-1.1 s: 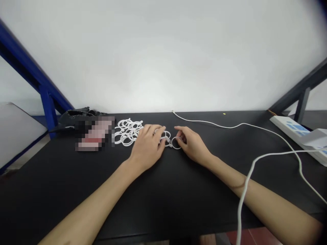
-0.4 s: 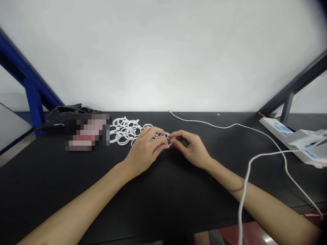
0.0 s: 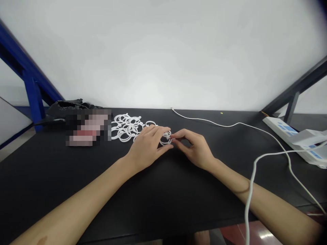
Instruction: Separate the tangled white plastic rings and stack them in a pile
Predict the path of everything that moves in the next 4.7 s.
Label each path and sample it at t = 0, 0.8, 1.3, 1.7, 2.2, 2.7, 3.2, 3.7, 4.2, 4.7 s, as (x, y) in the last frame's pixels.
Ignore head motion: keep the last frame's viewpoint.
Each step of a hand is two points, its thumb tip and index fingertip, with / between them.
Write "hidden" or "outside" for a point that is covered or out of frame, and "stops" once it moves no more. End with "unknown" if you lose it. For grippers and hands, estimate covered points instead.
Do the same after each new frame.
white plastic ring: (166, 139) (167, 142) (166, 139) (166, 139) (165, 140) (166, 141) (167, 141) (168, 142) (170, 145) (173, 142)
left hand: (170, 144)/(170, 131) (172, 146)/(171, 136) (153, 129)/(152, 119) (144, 126)/(145, 121) (161, 141)/(164, 134) (159, 138)/(160, 134) (153, 133)/(154, 130) (158, 136)/(157, 137) (174, 147)/(170, 145) (168, 141)/(171, 145)
right hand: (174, 141)/(172, 139) (173, 141)/(176, 145) (168, 149)/(167, 141) (170, 145)/(169, 143) (170, 146)/(168, 142) (174, 142)/(171, 142) (174, 142)/(172, 139) (175, 143)/(172, 139) (176, 143)/(174, 143) (171, 146)/(173, 142)

